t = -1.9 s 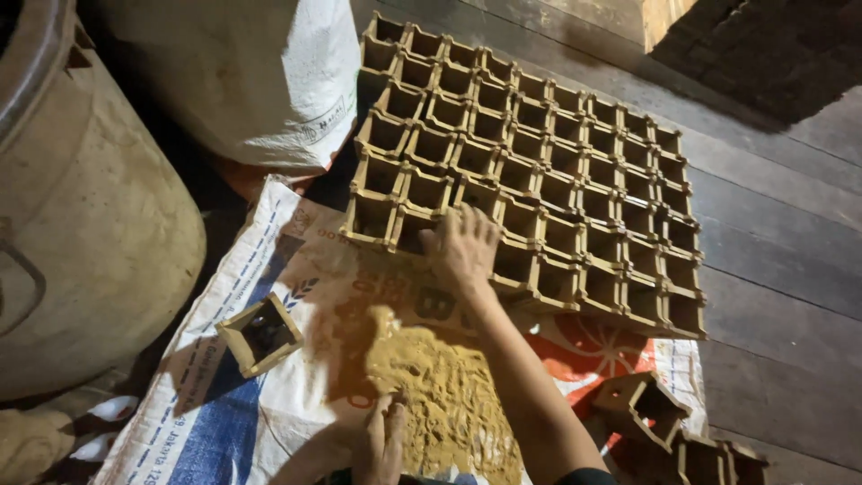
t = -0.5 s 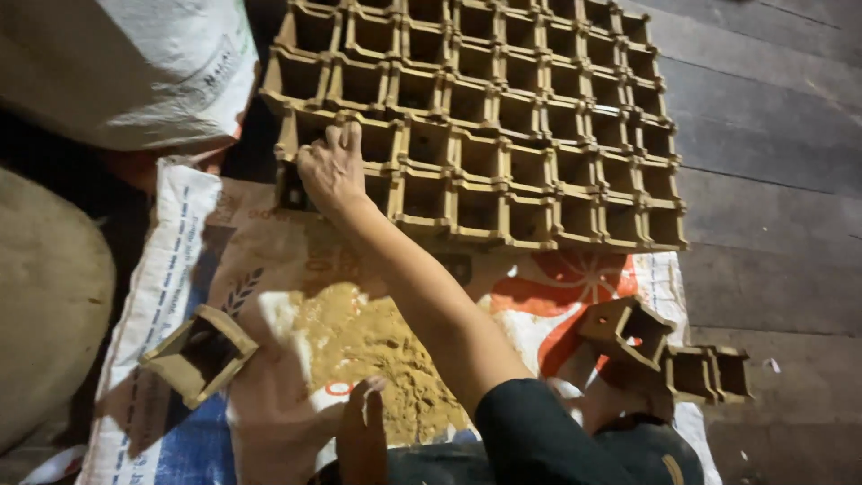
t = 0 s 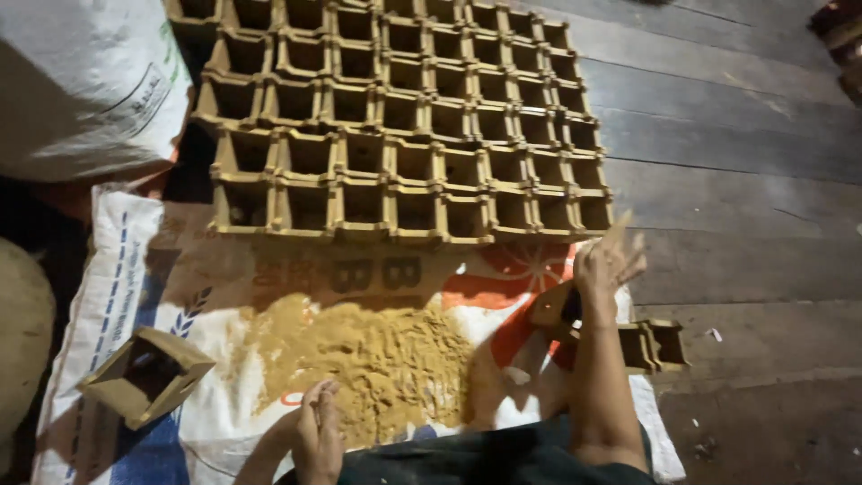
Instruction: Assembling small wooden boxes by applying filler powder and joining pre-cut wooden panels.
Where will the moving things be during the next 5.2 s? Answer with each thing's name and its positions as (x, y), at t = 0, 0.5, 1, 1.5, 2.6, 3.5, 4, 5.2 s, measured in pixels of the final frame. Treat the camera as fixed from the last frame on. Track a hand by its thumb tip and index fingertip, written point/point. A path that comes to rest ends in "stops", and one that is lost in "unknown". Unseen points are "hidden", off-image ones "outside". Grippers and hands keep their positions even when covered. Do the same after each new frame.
small open-ended wooden box: (146, 377) (146, 377) (146, 377) (146, 377) (146, 377) (269, 459) (377, 463) (323, 376)
left hand: (323, 395)/(328, 383) (329, 396)/(331, 386) (332, 397)/(337, 383) (333, 395)/(325, 384) (332, 400)/(327, 385) outside outside/(344, 480) (299, 401)/(286, 388)
right hand: (592, 238)/(620, 206) (536, 270)/(547, 217) (461, 274)/(458, 227) (361, 273)/(347, 216) outside/(450, 471) outside/(459, 484) outside (383, 363)/(388, 335)

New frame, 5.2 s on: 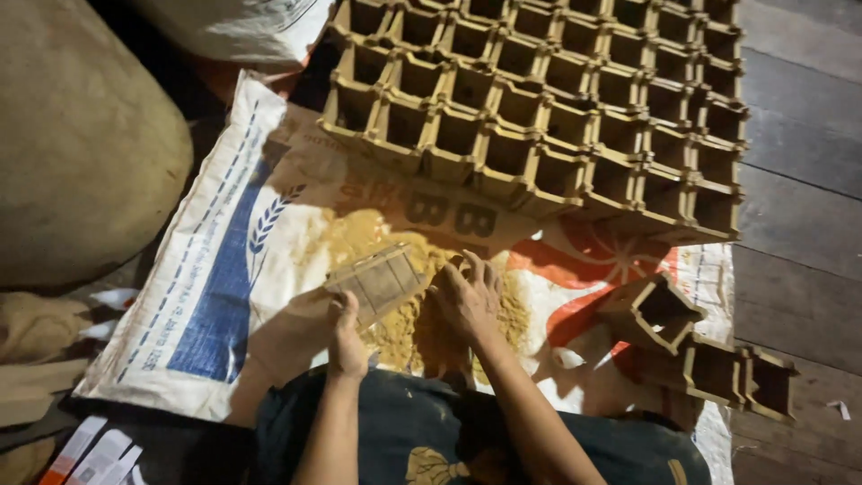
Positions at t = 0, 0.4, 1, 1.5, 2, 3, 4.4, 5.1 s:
small open-ended wooden box: (376, 283) (399, 295) (440, 320) (449, 324) (448, 324) (436, 320) stops
left hand: (349, 291)/(342, 282) (384, 297)/(368, 293) (426, 325)/(409, 347) (436, 330)/(409, 356) (438, 331)/(409, 353) (435, 315)/(425, 332) (425, 328)/(416, 345) (413, 306)/(419, 304)
right hand: (432, 293)/(445, 268) (467, 310)/(467, 307) (493, 322)/(495, 312) (492, 318)/(495, 306) (484, 324)/(496, 311) (493, 311)/(494, 298) (465, 318)/(474, 309) (481, 312)/(487, 317)

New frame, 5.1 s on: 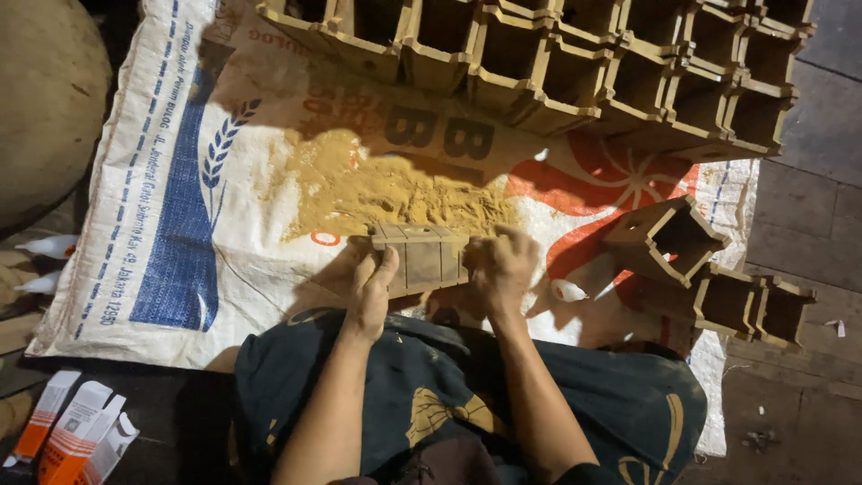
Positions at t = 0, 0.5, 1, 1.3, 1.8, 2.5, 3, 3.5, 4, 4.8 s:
small open-ended wooden box: (420, 257) (417, 257) (414, 253) (419, 253) (373, 235) (429, 255) (427, 255) (422, 256) (426, 259) (436, 258)
left hand: (395, 244)/(404, 239) (402, 245)/(413, 249) (404, 243)/(412, 258) (403, 240)/(411, 252) (344, 226)/(351, 216) (432, 281)/(406, 266) (428, 284)/(418, 271) (427, 282)/(422, 258) (431, 284)/(426, 268) (433, 284)/(419, 264)
right hand: (475, 243)/(481, 249) (431, 264)/(440, 243) (415, 278)/(424, 245) (431, 274)/(443, 240) (472, 242)/(477, 223) (470, 242)/(478, 248) (425, 283)/(426, 243) (409, 287)/(401, 249) (419, 289)/(422, 249) (480, 233)/(479, 225)

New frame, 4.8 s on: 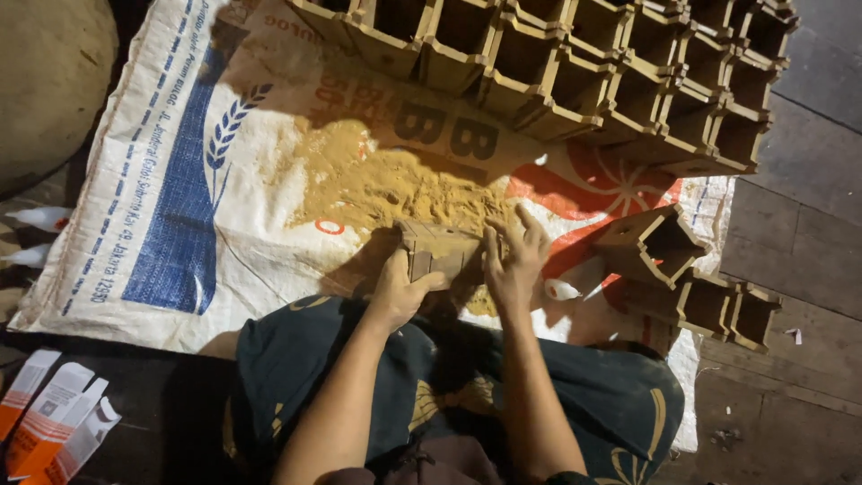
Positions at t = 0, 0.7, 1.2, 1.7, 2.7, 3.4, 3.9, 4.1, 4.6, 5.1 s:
right hand: (485, 232)/(483, 224) (465, 211)/(471, 208) (416, 242)/(421, 239) (446, 217)/(444, 207) (484, 241)/(497, 235) (493, 236)/(488, 231) (467, 247)/(475, 240) (462, 245)/(468, 229) (462, 231)/(459, 223) (482, 224)/(485, 220)

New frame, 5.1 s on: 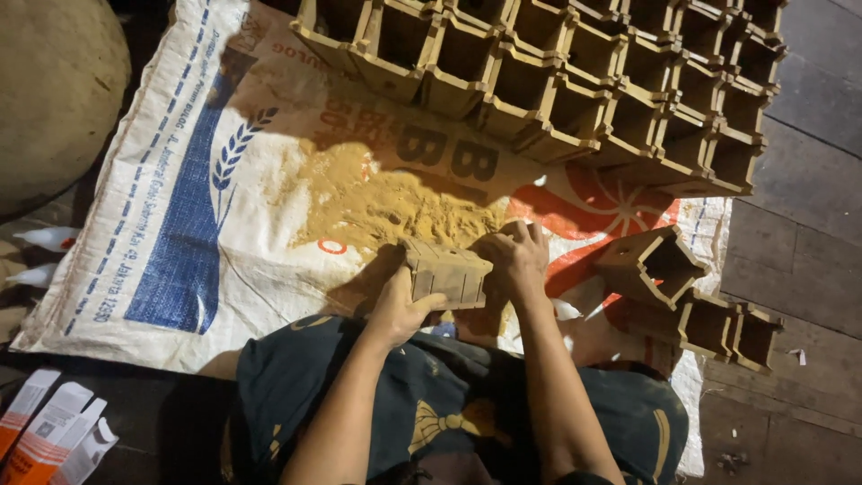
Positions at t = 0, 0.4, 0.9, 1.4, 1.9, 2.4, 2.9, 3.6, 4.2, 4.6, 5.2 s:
left hand: (446, 296)/(426, 283) (435, 294)/(422, 284) (434, 299)/(424, 283) (446, 302)/(425, 286) (439, 299)/(424, 285) (434, 297)/(424, 285) (444, 299)/(423, 286) (439, 299)/(425, 283) (444, 298)/(425, 283) (433, 302)/(425, 286) (435, 304)/(429, 261)
right hand: (482, 241)/(486, 238) (449, 258)/(453, 255) (462, 232)/(461, 224) (482, 240)/(486, 234) (456, 265)/(459, 262) (454, 247)/(458, 239) (493, 259)/(494, 255) (459, 261)/(459, 251) (494, 250)/(499, 251) (448, 256)/(455, 259) (422, 300)/(422, 263)

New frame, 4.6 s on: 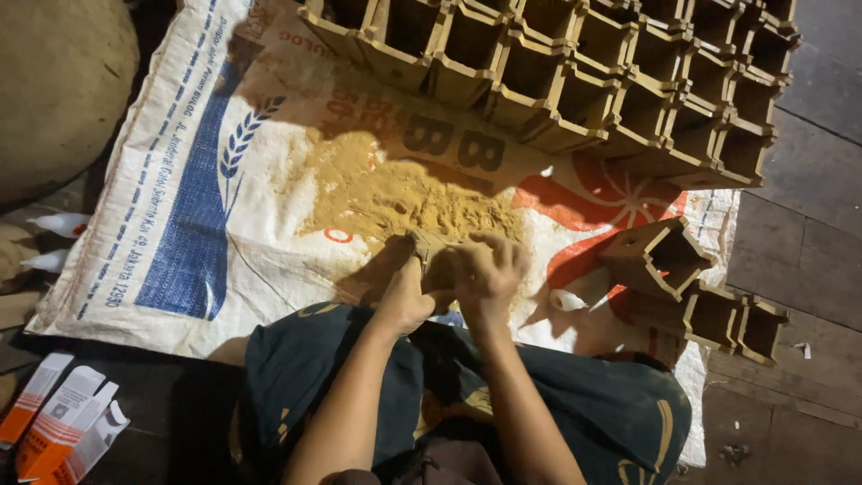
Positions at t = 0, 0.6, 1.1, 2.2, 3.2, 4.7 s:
left hand: (439, 292)/(431, 276) (441, 294)/(435, 252) (451, 292)/(437, 261) (456, 292)/(432, 276) stops
right hand: (454, 247)/(461, 250) (428, 290)/(429, 254) (437, 287)/(434, 248) (506, 241)/(503, 241) (496, 228)/(494, 228) (496, 264)/(508, 251)

